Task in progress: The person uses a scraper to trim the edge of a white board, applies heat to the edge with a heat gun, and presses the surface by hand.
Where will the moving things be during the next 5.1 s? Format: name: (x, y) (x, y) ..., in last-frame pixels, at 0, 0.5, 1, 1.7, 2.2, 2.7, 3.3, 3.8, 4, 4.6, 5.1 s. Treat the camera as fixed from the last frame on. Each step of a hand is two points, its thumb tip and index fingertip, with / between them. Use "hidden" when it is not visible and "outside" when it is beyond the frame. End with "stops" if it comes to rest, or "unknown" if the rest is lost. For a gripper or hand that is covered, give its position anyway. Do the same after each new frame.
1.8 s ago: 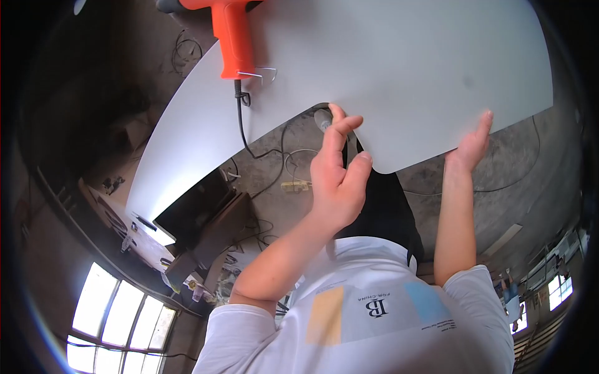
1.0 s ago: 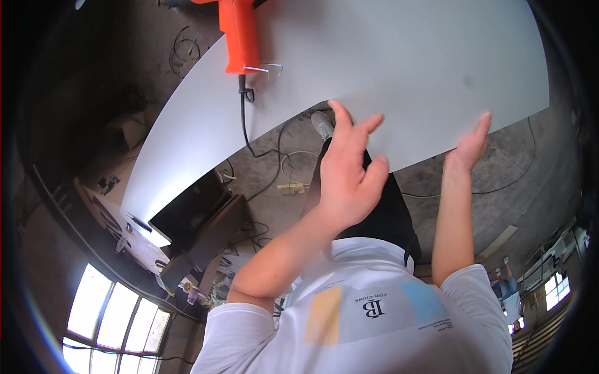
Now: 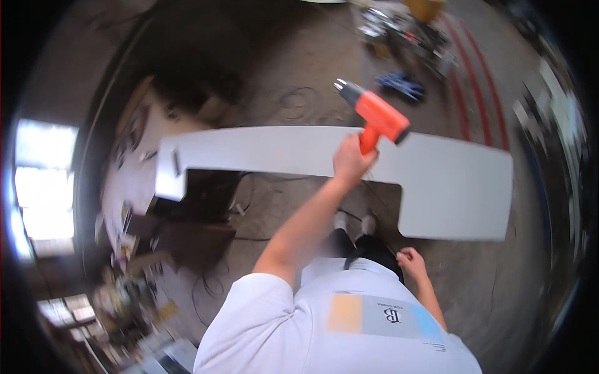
orange heat gun: (376, 116) (196, 219) (149, 192) (139, 188) (139, 188) (139, 188) (139, 188) (139, 188) (139, 188) hidden hidden
black utility knife (scraper): (176, 162) (176, 162) (176, 162) (175, 152) (161, 208) (168, 200) (153, 197) (160, 195) (167, 194) (208, 186) (284, 199)
left hand: (375, 151)/(362, 136) (219, 235)/(211, 239) (163, 200)/(162, 207) (196, 153)/(190, 154) (177, 205)/(179, 204) (180, 196)/(186, 199) (166, 193)/(170, 198) (170, 197)/(176, 199) (192, 212)/(198, 211) (213, 171)/(219, 177) (296, 194)/(293, 197)
right hand: (399, 254)/(401, 253) (372, 222)/(373, 218) (336, 177)/(341, 179) (247, 147)/(249, 139) (221, 122)/(235, 117) (224, 117)/(240, 111) (228, 115)/(241, 109) (229, 119)/(243, 116) (234, 131)/(242, 124) (294, 184)/(304, 170) (338, 253)/(346, 254)

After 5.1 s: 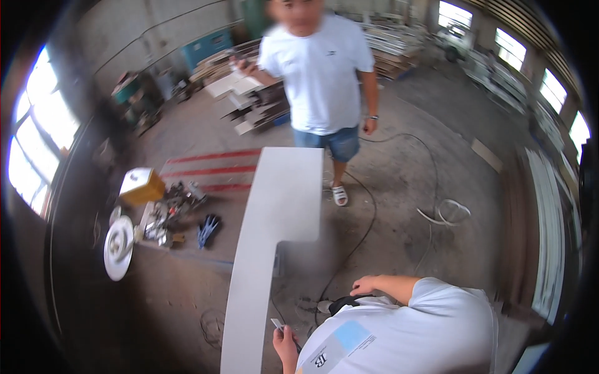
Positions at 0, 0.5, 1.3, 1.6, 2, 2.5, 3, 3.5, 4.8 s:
black utility knife (scraper): (283, 330) (288, 313) (334, 301) (333, 304) (316, 312) (300, 316) (307, 319) (304, 331) outside
left hand: (287, 326)/(289, 329) (296, 318)/(294, 317) (339, 309)/(336, 304) (338, 312)/(335, 307) (318, 321)/(313, 314) (303, 318)/(298, 315) (308, 325)/(304, 319) (303, 336)/(299, 333) outside
right hand: (348, 292)/(352, 286) (368, 322)/(369, 325) (390, 327)/(383, 330) (390, 334)/(383, 338) (386, 335)/(381, 338) (379, 328)/(379, 332) (383, 324)/(383, 325) (367, 317)/(369, 316) (218, 360)/(219, 349)

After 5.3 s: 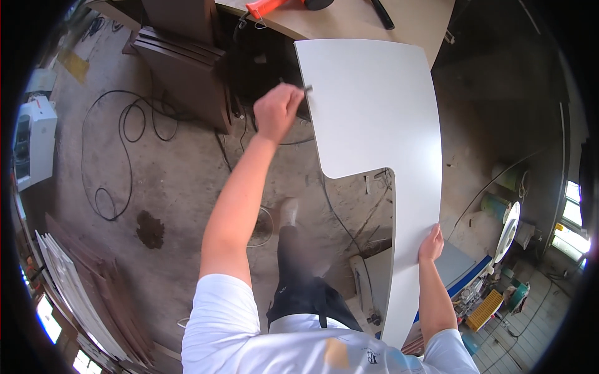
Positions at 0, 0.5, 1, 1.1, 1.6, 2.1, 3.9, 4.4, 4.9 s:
black utility knife (scraper): (303, 91) (304, 80) (283, 35) (266, 34) (291, 42) (323, 152) (308, 159) (322, 172) (351, 185)
left hand: (301, 92)/(297, 94) (302, 80)/(290, 81) (301, 34)/(296, 44) (284, 32)/(283, 45) (289, 44)/(292, 37) (312, 152)/(323, 150) (315, 169)/(316, 163) (325, 174)/(322, 169) (356, 188)/(354, 181)
right hand: (438, 223)/(435, 225) (437, 226)/(432, 228) (436, 225)/(431, 226) (436, 224)/(431, 225) (435, 222)/(432, 224) (435, 220)/(432, 223) (433, 215)/(426, 216) (432, 216)/(423, 220) (432, 216)/(422, 220)

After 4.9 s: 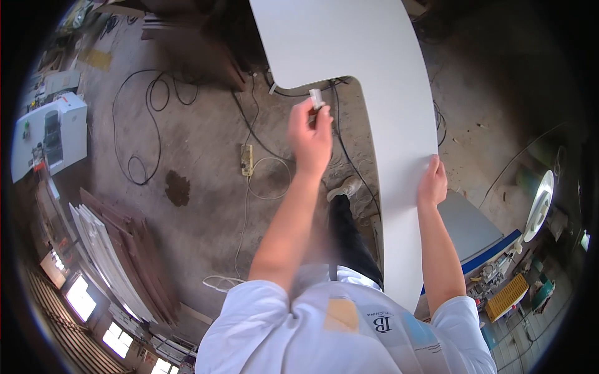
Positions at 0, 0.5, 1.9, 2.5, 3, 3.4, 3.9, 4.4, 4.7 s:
black utility knife (scraper): (315, 104) (344, 81) (327, 83) (309, 91) (252, 126) (260, 108) (277, 78) (282, 86) (316, 116)
left hand: (322, 107)/(318, 100) (344, 85)/(336, 94) (329, 85)/(325, 98) (306, 94)/(307, 106) (236, 104)/(250, 104) (266, 97)/(269, 106) (278, 78)/(273, 99) (284, 87)/(281, 109) (316, 113)/(310, 134)
right hand: (438, 155)/(430, 163) (436, 156)/(427, 167) (439, 156)/(430, 166) (439, 156)/(434, 161) (443, 159)/(439, 162) stops

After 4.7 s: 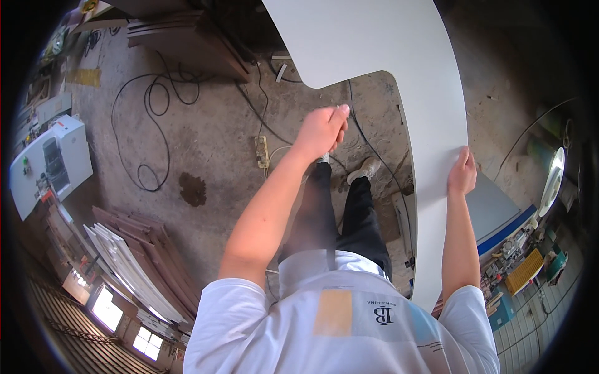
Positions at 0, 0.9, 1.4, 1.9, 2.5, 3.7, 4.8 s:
black utility knife (scraper): (344, 110) (356, 124) (348, 73) (374, 75) (395, 98) (396, 88) (412, 228)
left hand: (344, 107)/(339, 129) (365, 111)/(365, 107) (351, 79)/(348, 71) (370, 73)/(373, 67) (384, 96)/(392, 93) (388, 94)/(397, 90) (407, 229)/(413, 228)
right hand: (467, 148)/(463, 150) (457, 149)/(458, 155) (446, 175)/(453, 175) (445, 175)/(451, 178) (449, 176)/(454, 179) (454, 172)/(462, 172) (438, 257)/(451, 252)

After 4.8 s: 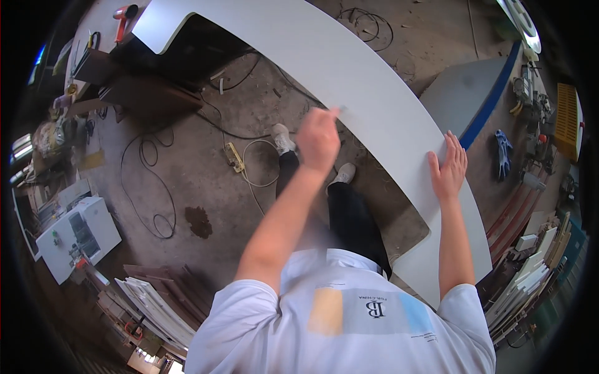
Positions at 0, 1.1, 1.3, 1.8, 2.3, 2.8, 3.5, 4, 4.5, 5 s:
black utility knife (scraper): (338, 111) (394, 178) (300, 85) (397, 170) (400, 190) (424, 205) (425, 223) (385, 261) (400, 255) (398, 252)
left hand: (332, 117)/(338, 111) (385, 172)/(385, 173) (308, 94)/(308, 85) (392, 177)/(399, 171) (396, 196)/(403, 190) (414, 206)/(424, 204) (414, 225)/(426, 226) (370, 262)/(384, 266) (388, 252)/(399, 254) (387, 252)/(397, 253)
right hand: (434, 153)/(448, 135) (465, 206)/(478, 192) (463, 204)/(477, 190) (458, 196)/(474, 183) (459, 195)/(474, 182) (461, 196)/(477, 182) (463, 196)/(479, 181) (466, 195)/(482, 181) (469, 193)/(485, 178) (468, 188)/(485, 172)

